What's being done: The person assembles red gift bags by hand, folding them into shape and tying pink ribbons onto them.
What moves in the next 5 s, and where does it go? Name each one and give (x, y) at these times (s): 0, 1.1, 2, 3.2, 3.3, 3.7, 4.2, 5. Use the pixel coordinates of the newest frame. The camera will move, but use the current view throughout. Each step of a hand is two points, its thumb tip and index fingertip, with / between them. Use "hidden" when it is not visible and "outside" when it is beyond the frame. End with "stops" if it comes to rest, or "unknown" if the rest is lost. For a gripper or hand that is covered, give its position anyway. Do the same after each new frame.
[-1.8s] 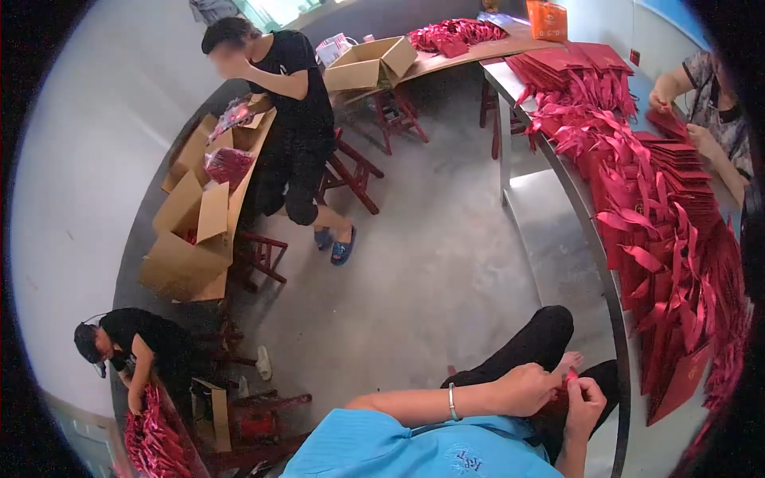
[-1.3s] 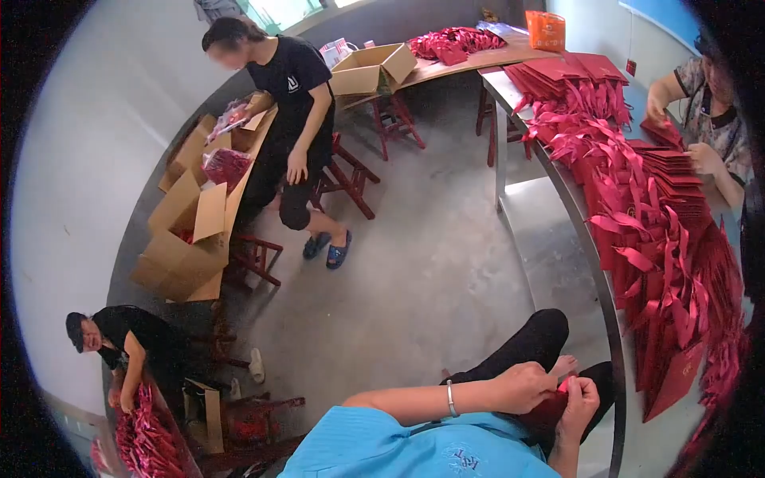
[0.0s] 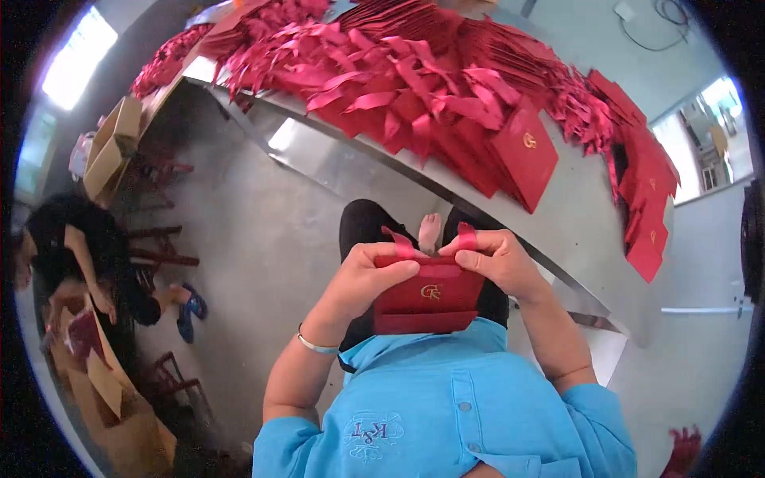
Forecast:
red gift bag with gold logo: (427, 295) (522, 294) (549, 280) (549, 281) (551, 281) (546, 273) (547, 282) (624, 221)
pink satin ribbon: (404, 247) (552, 219) (558, 211) (564, 215) (564, 215) (554, 209) (555, 220) (590, 187)
left hand: (414, 266)/(427, 256) (525, 264)/(528, 259) (552, 241)/(556, 243) (551, 250)/(555, 246) (553, 250)/(556, 247) (545, 233)/(550, 230) (545, 249)/(552, 245) (577, 255)/(583, 247)
right hand: (457, 262)/(445, 252) (587, 219)/(553, 190) (584, 191)/(571, 184) (587, 180)/(584, 188) (586, 186)/(584, 187) (592, 251)/(597, 245) (582, 245)/(581, 254) (607, 243)/(615, 214)

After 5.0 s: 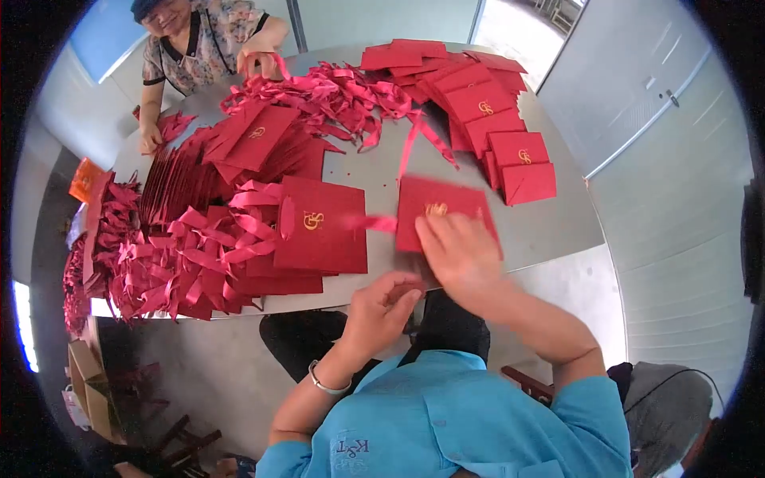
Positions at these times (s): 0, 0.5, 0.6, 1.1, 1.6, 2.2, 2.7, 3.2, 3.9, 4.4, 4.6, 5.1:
red gift bag with gold logo: (445, 217) (438, 229) (439, 230) (420, 252) (352, 321) (335, 352) (309, 386) (287, 413) (281, 410) stops
pink satin ribbon: (380, 223) (352, 228) (356, 228) (344, 218) (316, 256) (267, 300) hidden hidden hidden hidden hidden hidden
pink satin ribbon: hidden hidden hidden hidden hidden (414, 171) (283, 326) (240, 352) (285, 354) (288, 355) (288, 357) (257, 372)
left hand: (415, 293)/(419, 277) (413, 236)/(409, 215) (416, 232)/(408, 215) (394, 231)/(386, 212) (318, 306)/(312, 286) (319, 332)/(318, 310) (285, 365)/(286, 351) (263, 392)/(259, 377) (262, 395)/(251, 377) (264, 391)/(252, 375) (262, 394)/(252, 379) (261, 392)/(250, 373)
right hand: (442, 253)/(426, 223) (436, 272)/(452, 199) (432, 279)/(453, 206) (437, 203)/(440, 184) (370, 148)/(370, 140) (398, 122)/(390, 117) (291, 335)/(284, 332) (258, 369)/(254, 365) (262, 373)/(259, 366) stops

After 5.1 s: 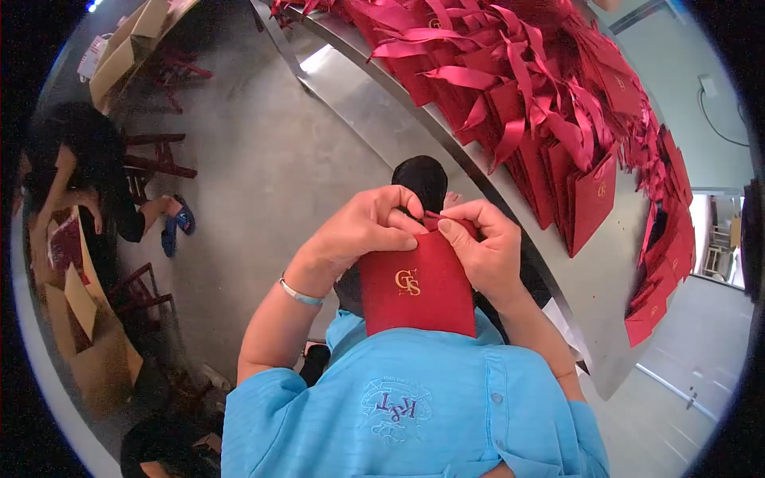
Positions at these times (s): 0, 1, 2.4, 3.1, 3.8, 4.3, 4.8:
red gift bag with gold logo: (416, 283) (414, 282) (415, 282) (411, 229) (385, 240) stops
left hand: (412, 244)/(420, 211) (414, 255)/(417, 244) (414, 258)/(415, 246) (415, 271)/(420, 258) (391, 279)/(384, 282) (378, 290)/(385, 277) (383, 294)/(390, 278)
right hand: (444, 224)/(447, 218) (431, 222)/(436, 216) (442, 224)/(444, 216) (450, 246)/(459, 229) (428, 256)/(431, 258) (432, 251)/(436, 251) (428, 238)/(436, 236)

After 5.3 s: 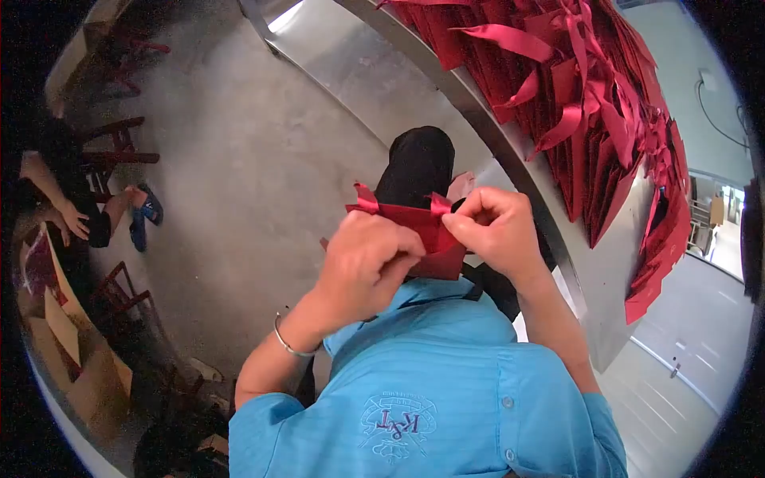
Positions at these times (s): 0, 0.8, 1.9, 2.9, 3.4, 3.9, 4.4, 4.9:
red gift bag with gold logo: (423, 239) (427, 287) (446, 302) (446, 302) (453, 307) (453, 309) (448, 318) (455, 335)
pink satin ribbon: hidden (440, 214) (458, 228) (507, 264) (488, 268) (487, 266) (481, 257) (510, 285)
left hand: (408, 257)/(413, 253) (420, 244)/(420, 209) (451, 259)/(438, 231) (448, 251)/(451, 246) (456, 256)/(463, 250) (457, 257)/(462, 253) (464, 253)/(470, 244) (485, 275)/(495, 256)
right hand: (449, 220)/(461, 224) (454, 227)/(460, 232) (473, 244)/(477, 244) (501, 275)/(501, 260) (493, 273)/(506, 275) (496, 273)/(506, 280) (492, 276)/(498, 274) (517, 293)/(528, 291)

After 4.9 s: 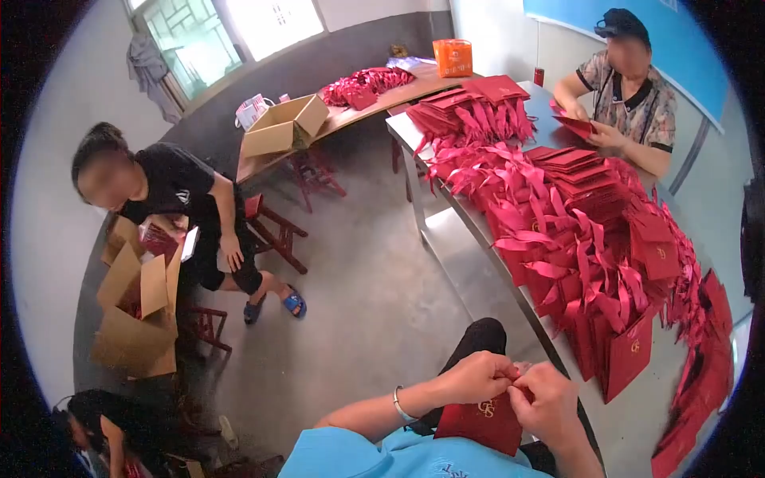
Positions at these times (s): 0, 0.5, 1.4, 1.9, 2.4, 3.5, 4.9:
red gift bag with gold logo: (480, 418) (524, 430) (589, 441) (591, 457) (611, 463) (602, 449) (597, 449)
pink satin ribbon: hidden hidden (597, 399) (602, 413) (628, 419) (646, 405) (642, 410)
pink satin ribbon: (514, 382) (542, 407) (587, 445) (624, 428) (625, 441) (620, 455) (618, 453)
left hand: (506, 383)/(514, 377) (550, 422)/(557, 417) (580, 460)/(588, 459) (588, 457)/(596, 454) (614, 460)/(622, 457) (630, 431)/(633, 423) (627, 429)/(629, 423)
right hand: (519, 389)/(524, 387) (565, 415)/(557, 408) (598, 432)/(599, 420) (656, 405)/(658, 403) (626, 450)/(614, 441) (649, 403)/(656, 394) (646, 402)/(648, 399)

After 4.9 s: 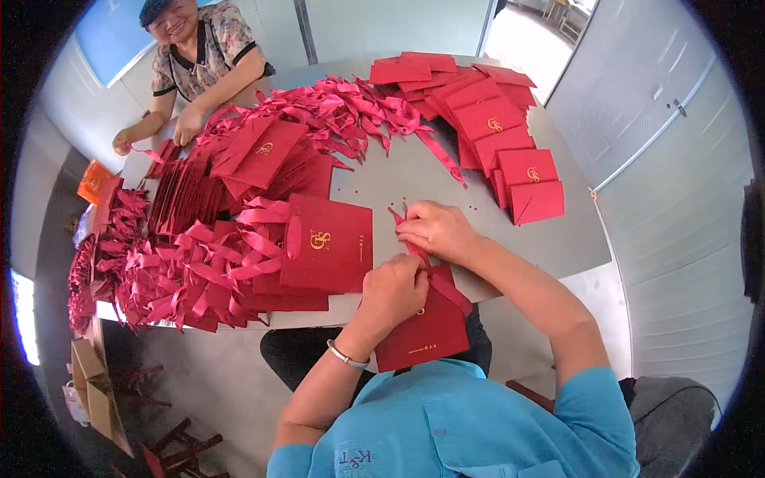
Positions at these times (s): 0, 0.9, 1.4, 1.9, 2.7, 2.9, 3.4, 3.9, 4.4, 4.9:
right hand: (406, 237)/(407, 232) (407, 212)/(416, 210) (408, 209)/(418, 206) (403, 187)/(423, 183) (483, 320)/(486, 319) (461, 256)/(465, 249) (420, 242)/(424, 231) (409, 213)/(412, 206) (401, 213)/(407, 205) (458, 301)/(467, 294)

